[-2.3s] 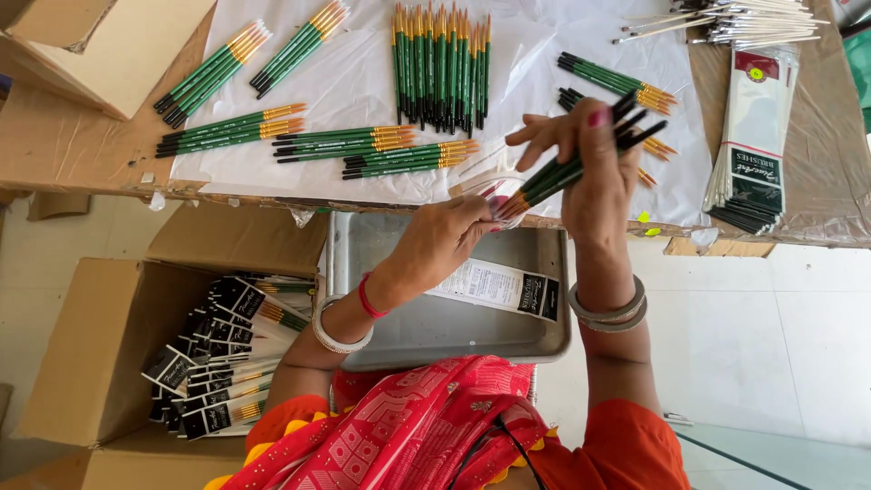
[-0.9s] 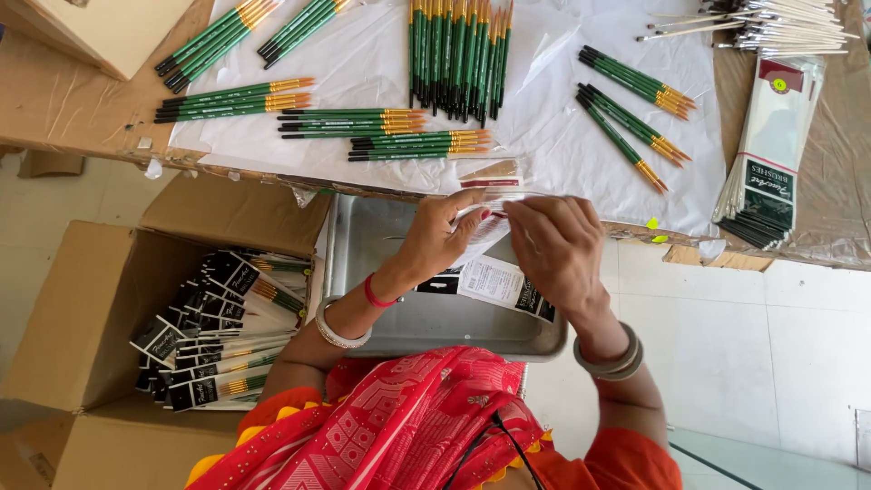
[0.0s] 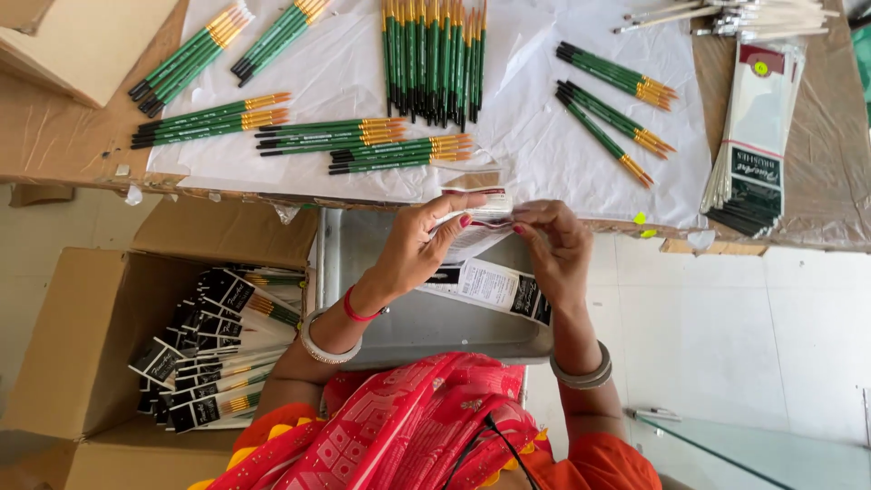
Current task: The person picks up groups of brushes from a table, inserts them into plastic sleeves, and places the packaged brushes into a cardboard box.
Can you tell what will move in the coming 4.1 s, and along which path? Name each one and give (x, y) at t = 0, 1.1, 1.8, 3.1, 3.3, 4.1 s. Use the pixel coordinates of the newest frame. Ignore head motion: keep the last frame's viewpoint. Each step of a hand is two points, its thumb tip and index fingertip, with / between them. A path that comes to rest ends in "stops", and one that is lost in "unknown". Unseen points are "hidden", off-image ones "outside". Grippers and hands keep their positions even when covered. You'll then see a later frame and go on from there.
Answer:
bunch of green paintbrushes: (611, 128) (611, 128) (611, 128) (590, 137) (561, 144) hidden
printed plastic brush sleeve: (479, 230) (498, 229) (481, 296) stops
printed plastic brush sleeve: (476, 199) (440, 160) (478, 265) (488, 204) (498, 206) (484, 182)
left hand: (470, 215)/(484, 197) (455, 185)/(448, 170) (486, 299)/(491, 289) (494, 219)/(479, 195) (499, 217)/(512, 158) (497, 216)/(497, 149)
right hand: (519, 230)/(525, 217) (522, 242)/(522, 222) (551, 201)/(548, 166) (513, 139)/(530, 174) (548, 88)/(547, 103) (539, 248)/(539, 187)

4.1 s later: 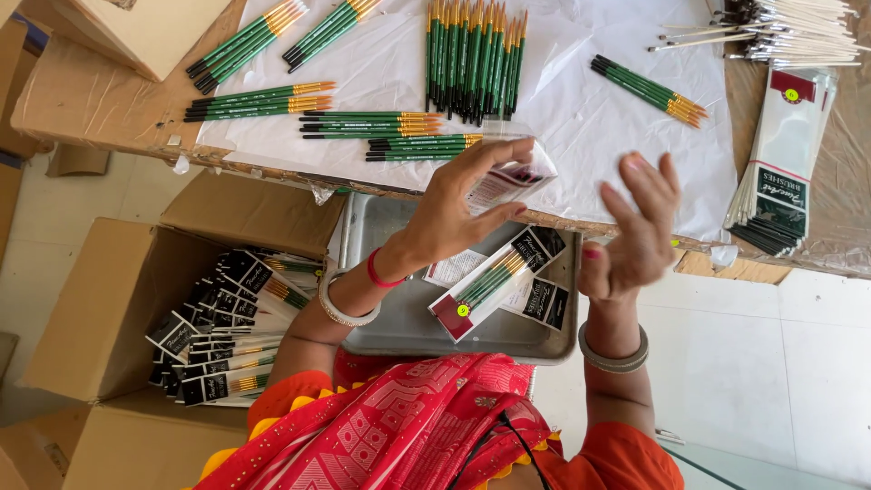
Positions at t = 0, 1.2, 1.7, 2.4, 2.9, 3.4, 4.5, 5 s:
printed plastic brush sleeve: (510, 177) (516, 212) (529, 220) (487, 240) (509, 238) (559, 298) stops
bundle of empty printed plastic sleeves: (784, 152) (784, 152) (784, 152) (784, 152) (784, 152) (784, 152) (755, 176) (755, 176)
left hand: (520, 210)/(527, 145) (494, 226)/(515, 200) (501, 221)/(521, 202) (468, 181)/(480, 177) (459, 189)/(472, 198) (610, 201)/(625, 197) (750, 201)/(739, 198) (747, 210)/(754, 210)
right hand: (562, 240)/(565, 182) (544, 197)/(539, 189) (553, 228)/(559, 215) (547, 192)/(535, 187) (507, 255)/(511, 238) (688, 255)/(732, 235) (718, 230)/(737, 219) (700, 221)/(741, 210)

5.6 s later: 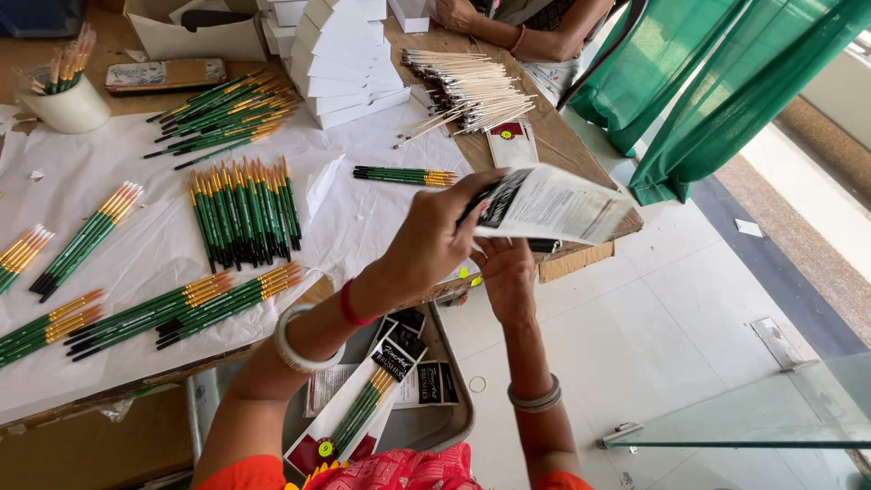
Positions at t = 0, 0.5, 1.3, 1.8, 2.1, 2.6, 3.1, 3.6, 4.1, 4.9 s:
bunch of green paintbrushes: (404, 176) (404, 176) (404, 176) (404, 176) (404, 176) (416, 177) (499, 282) (338, 295) hidden hidden
printed plastic brush sleeve: hidden hidden hidden hidden hidden hidden (375, 312) (340, 310) (360, 324) (356, 335)
bundle of empty printed plastic sleeves: (544, 207) (353, 345) (348, 346) (353, 326) (359, 335) (361, 328) (346, 307) (304, 315) (286, 322) (307, 307)
left hand: (484, 205)/(502, 172) (370, 318)/(363, 276) (381, 375)/(389, 354) (370, 356)/(373, 339) (380, 364)/(385, 345) (374, 354)/(378, 339) (376, 350)/(376, 318) (344, 332)/(335, 327) (332, 338)/(329, 329) (341, 335)/(347, 314)
right hand: (506, 257)/(496, 216) (372, 341)/(384, 292) (388, 329)/(374, 323) outside (414, 201)/(407, 186) (419, 185)/(425, 177) (482, 261)/(475, 297) (341, 232)/(342, 264) (369, 362)/(366, 346) (388, 314)/(385, 306)

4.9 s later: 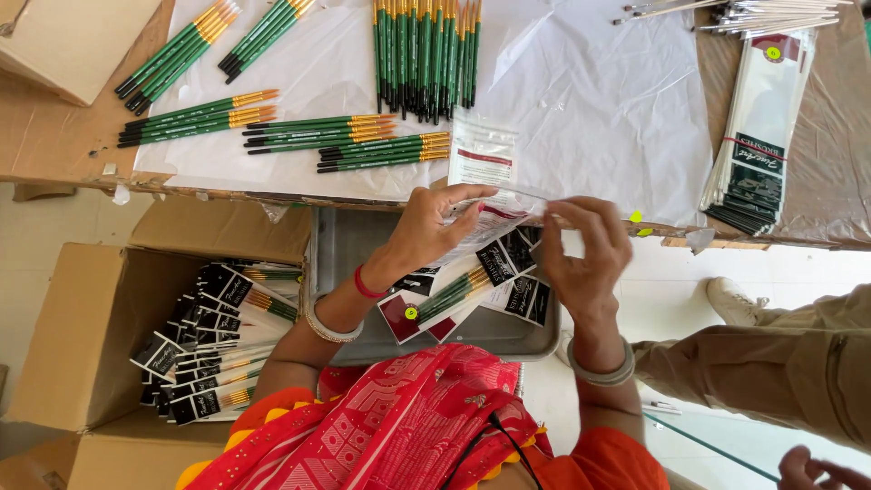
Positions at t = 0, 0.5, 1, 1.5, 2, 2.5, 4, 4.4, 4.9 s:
printed plastic brush sleeve: (498, 218) (493, 224) (494, 215) (497, 216) (484, 215) (478, 214) (465, 300) stops
bundle of empty printed plastic sleeves: (482, 166) (488, 172) (485, 158) (477, 164) (465, 166) (468, 153) (418, 258) (422, 256) (462, 247)
left hand: (478, 208)/(492, 191) (487, 229)/(506, 201) (475, 215)/(492, 181) (472, 223)/(491, 188) (457, 210)/(472, 178) (454, 198)/(468, 191) (421, 306)/(423, 288) (425, 304)/(430, 289) (453, 288)/(457, 277)
right hand: (550, 214)/(553, 204) (524, 197)/(523, 189) (511, 225)/(528, 202) (572, 185)/(574, 174) (520, 212)/(522, 200) (528, 192)/(526, 194) (442, 255)/(443, 264) (445, 167)/(448, 134) (499, 320)/(486, 265)

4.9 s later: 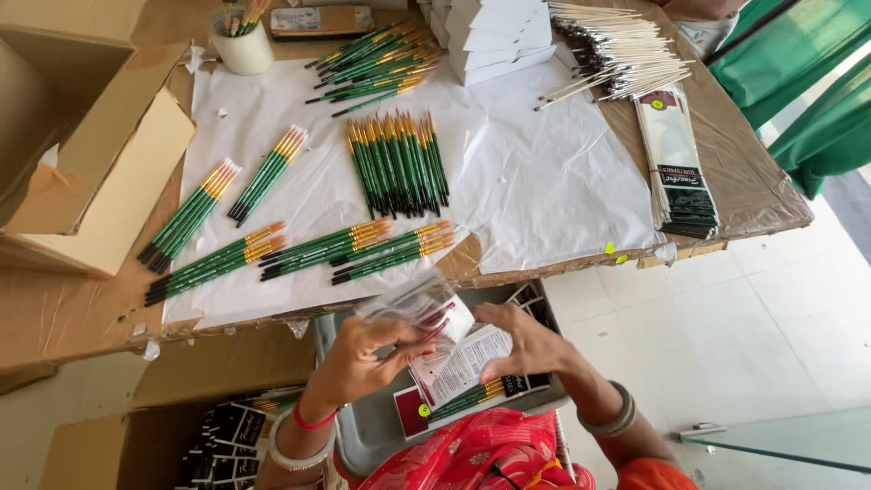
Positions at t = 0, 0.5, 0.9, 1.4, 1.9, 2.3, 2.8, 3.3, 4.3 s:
printed plastic brush sleeve: (465, 365) (465, 365) (452, 339) (457, 366) (426, 383) (427, 391) (462, 385) (316, 331) (354, 348)
bundle of empty printed plastic sleeves: (425, 313) (477, 322) (604, 305) (602, 313) (605, 315) (597, 321) (606, 328) (468, 363) (432, 353)
left hand: (426, 352)/(427, 340) (452, 330)/(436, 282) (429, 360)/(393, 303) (438, 370)/(414, 322) (398, 388)/(398, 347) (429, 359)/(421, 313) (447, 407)/(434, 381) (346, 340)/(328, 306) (317, 406)/(343, 339)
right hand: (475, 370)/(451, 324) (492, 342)/(500, 330) (612, 306)/(627, 289) (606, 310)/(635, 288) (611, 308)/(637, 289) (604, 310)/(627, 291) (618, 317)/(641, 304) (477, 352)/(472, 336) (361, 356)/(356, 302)

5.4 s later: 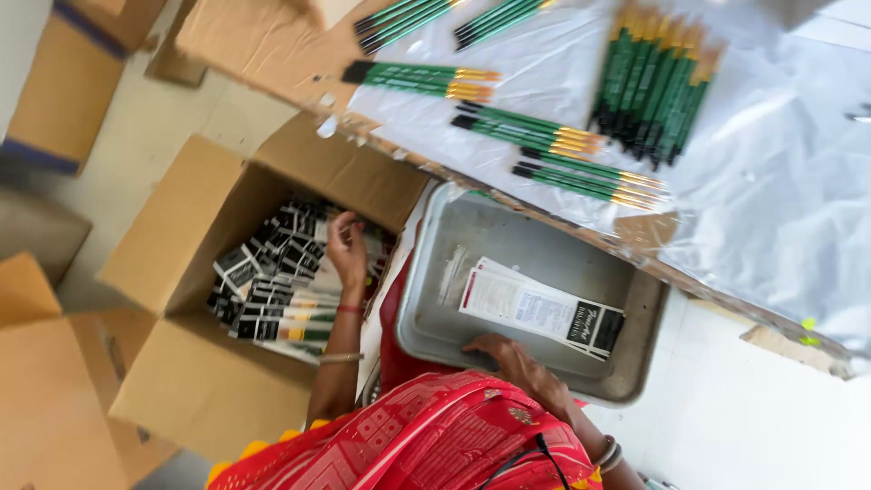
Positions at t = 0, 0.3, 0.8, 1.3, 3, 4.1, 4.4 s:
grey metal tray: (531, 293) (536, 297) (566, 305) (533, 291) (533, 280) (568, 287) (579, 288)
left hand: (354, 225)/(351, 215) (480, 294)/(493, 292) outside outside unknown
right hand: (474, 376)/(475, 345) (468, 370)/(465, 343) (513, 385)/(498, 352) (477, 334)/(468, 312) (639, 286)/(654, 283) (681, 330)/(694, 314) (632, 223)/(645, 194)

